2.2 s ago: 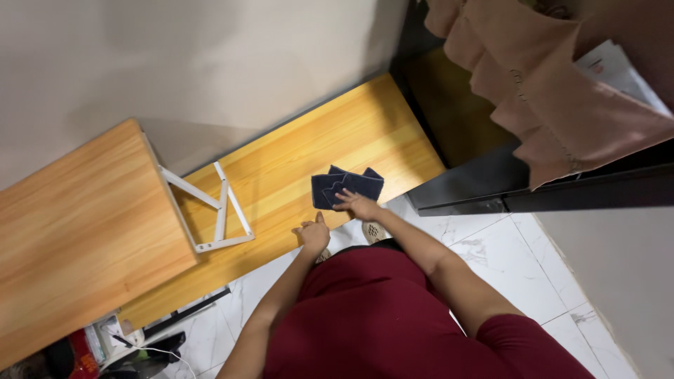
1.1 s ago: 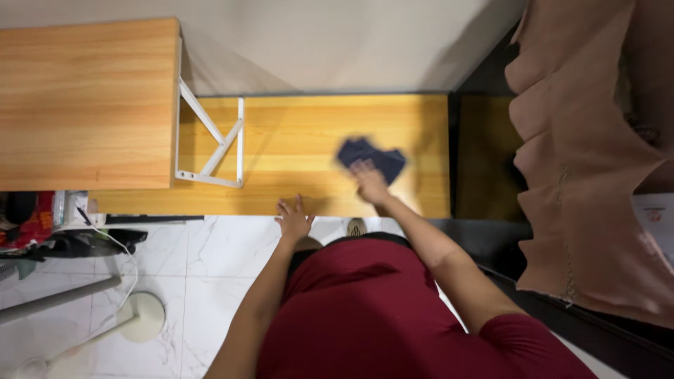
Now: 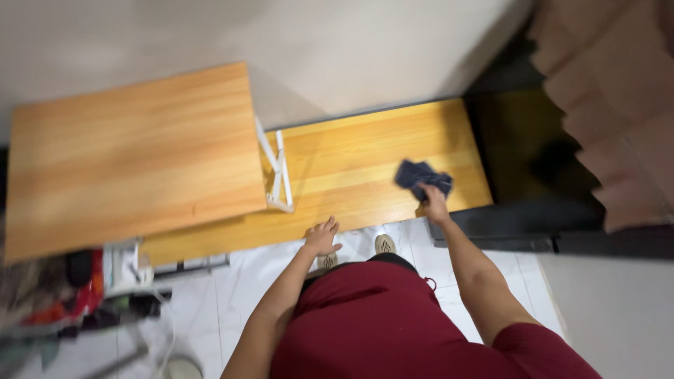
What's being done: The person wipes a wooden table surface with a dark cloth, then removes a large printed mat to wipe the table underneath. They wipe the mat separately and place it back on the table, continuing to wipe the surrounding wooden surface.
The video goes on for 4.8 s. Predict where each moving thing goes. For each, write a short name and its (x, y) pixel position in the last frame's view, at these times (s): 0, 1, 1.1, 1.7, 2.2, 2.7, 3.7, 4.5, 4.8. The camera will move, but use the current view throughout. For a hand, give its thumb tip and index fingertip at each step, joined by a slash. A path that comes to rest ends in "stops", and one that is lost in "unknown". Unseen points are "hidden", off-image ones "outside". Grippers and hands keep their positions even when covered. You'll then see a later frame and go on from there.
dark navy cloth: (423, 180) (378, 195) (380, 199) (396, 174) (449, 129) (433, 122) (326, 159) (346, 240) (329, 251)
left hand: (342, 247)/(338, 221) (349, 232)/(340, 211) (352, 226)/(338, 205) (370, 224)/(337, 194) (371, 224)/(335, 197) (374, 222)/(338, 196) (365, 229)/(333, 205) (292, 256)/(290, 268) (293, 259)/(288, 273)
right hand: (414, 205)/(410, 180) (367, 217)/(361, 204) (377, 228)/(367, 212) (389, 196)/(384, 181) (428, 131)/(436, 117) (422, 139)/(418, 131) (330, 176)/(318, 170) (352, 262)/(339, 263) (346, 269)/(324, 267)

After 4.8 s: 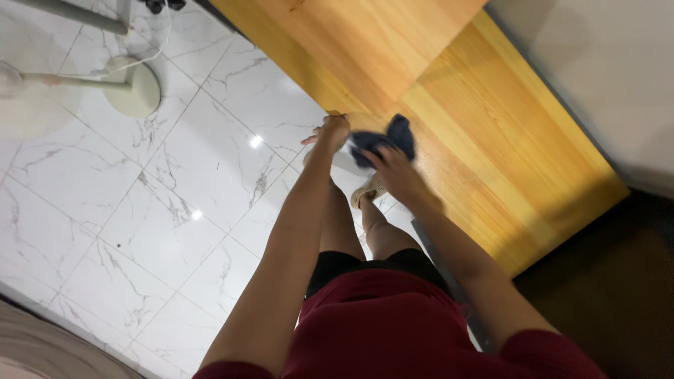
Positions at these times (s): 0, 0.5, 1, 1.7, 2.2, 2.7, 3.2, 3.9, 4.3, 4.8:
dark navy cloth: (384, 143) (374, 129) (399, 160) (424, 167) (438, 178) (467, 225) (483, 242) (466, 215) (533, 196) (546, 187)
left hand: (343, 113)/(326, 119) (337, 112)/(324, 121) (305, 146)/(301, 144) (352, 146)/(344, 153) (421, 168)/(419, 109) (409, 164)/(411, 100) (410, 162)/(409, 101) (410, 163)/(410, 102) (428, 168)/(425, 108) (440, 173)/(440, 114)
right hand: (382, 172)/(367, 153) (365, 158)/(355, 133) (390, 185)/(377, 162) (416, 188)/(413, 165) (420, 184)/(446, 190) (460, 219)/(457, 226) (480, 236)/(473, 235) (451, 202)/(464, 224) (531, 176)/(555, 180) (534, 179)/(557, 173)

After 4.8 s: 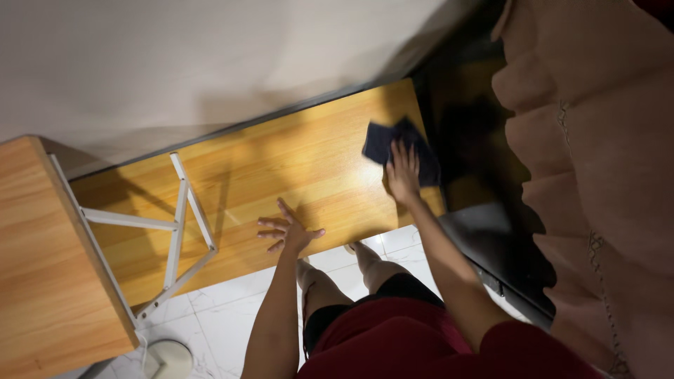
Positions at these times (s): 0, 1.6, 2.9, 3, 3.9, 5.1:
dark navy cloth: (401, 151) (378, 122) (227, 160) (233, 166) (281, 237) (153, 285)
left hand: (325, 231)/(276, 203) (328, 232)/(279, 204) (291, 258)/(262, 238) (291, 260)/(262, 239) (273, 265)/(255, 264) (167, 295)/(178, 288)
right hand: (388, 156)/(395, 135) (365, 133)/(362, 113) (214, 182)/(205, 162) (241, 197)/(222, 179) (293, 255)/(268, 252) (171, 298)/(151, 294)

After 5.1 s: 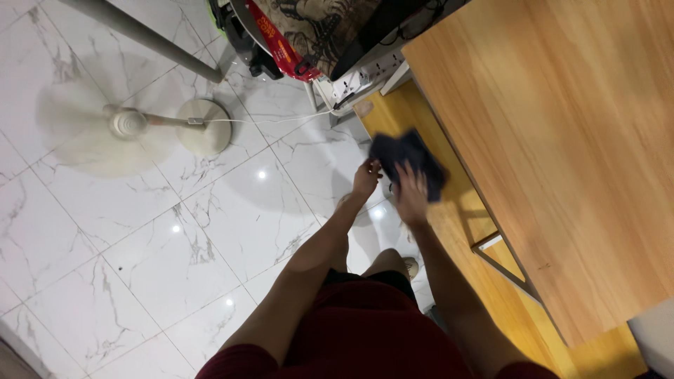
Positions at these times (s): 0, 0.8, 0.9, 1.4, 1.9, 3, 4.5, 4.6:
dark navy cloth: (409, 163) (426, 159) (436, 158) (409, 157) (474, 290) (616, 310) (543, 119) (531, 109)
left hand: (377, 160)/(377, 161) (376, 159)/(369, 154) (379, 161)/(369, 157) (386, 166)/(372, 161) (395, 170)/(386, 157) (525, 82)/(525, 46) (424, 50)/(437, 42) (411, 39)/(428, 32)
right hand: (394, 183)/(397, 161) (412, 173)/(422, 155) (428, 165)/(442, 148) (398, 182)/(402, 157) (490, 321)/(485, 300) (585, 292)/(619, 275) (482, 134)/(472, 94) (483, 124)/(465, 88)

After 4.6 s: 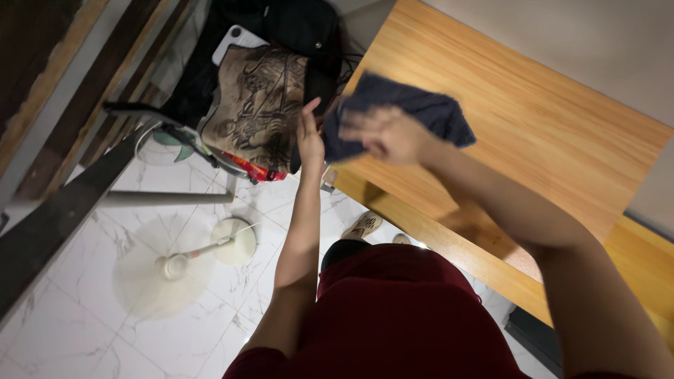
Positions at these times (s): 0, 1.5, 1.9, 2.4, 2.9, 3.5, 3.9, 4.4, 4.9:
dark navy cloth: (398, 117) (460, 152) (429, 57) (570, 184) (550, 240) (508, 248) (592, 336) outside outside
small wooden folding table with white legs: (500, 137) (500, 137) (500, 137) (500, 137) (500, 137) (424, 122) (491, 180) (596, 204) (632, 220)
left hand: (305, 111)/(316, 100) (317, 95)/(320, 81) (316, 102)/(319, 88) (314, 108)/(319, 91) (320, 99)/(321, 93) (306, 91)/(294, 85) (339, 142)/(334, 141) (454, 159)/(449, 153) (480, 168)/(472, 159)
right hand: (376, 141)/(348, 125) (443, 172)/(426, 150) (390, 72)/(386, 42) (536, 201)/(531, 176) (519, 239)/(540, 216) (526, 212)/(527, 214) (628, 291)/(615, 290) outside outside

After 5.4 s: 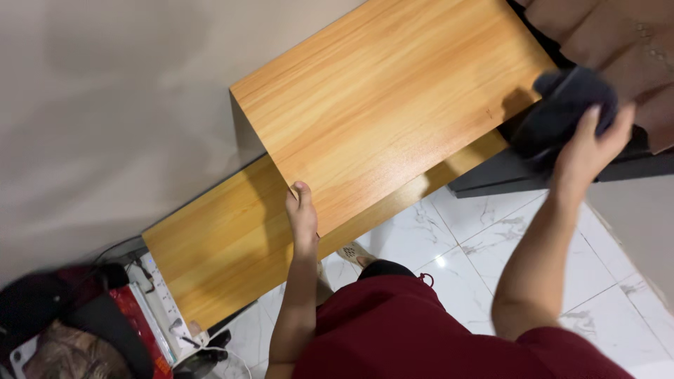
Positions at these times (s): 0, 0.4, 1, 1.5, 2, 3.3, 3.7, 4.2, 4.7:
dark navy cloth: (563, 116) (479, 210) (439, 219) (324, 269) (228, 330) (251, 351) (284, 306) (288, 300) (346, 288)
small wooden folding table with white legs: (392, 100) (405, 103) (397, 100) (396, 192) stops
brown printed mat with black backing: (76, 350) (76, 350) (76, 350) (76, 350) (76, 350) outside (189, 338) (219, 301) (232, 288)
left hand: (298, 180)/(304, 175) (306, 180)/(298, 170) (300, 176)/(306, 172) (247, 259)/(262, 234) (203, 367)/outside outside (145, 378)/(139, 356) (208, 309)/(208, 298) (148, 351)/(149, 330)
right hand: (587, 117)/(594, 107) (514, 205)/(515, 195) (456, 205)/(454, 194) (322, 257)/(316, 256) (216, 315)/(213, 316) (210, 323)/(213, 333) (254, 285)/(256, 277) (259, 276)/(264, 271) (330, 242)/(327, 235)

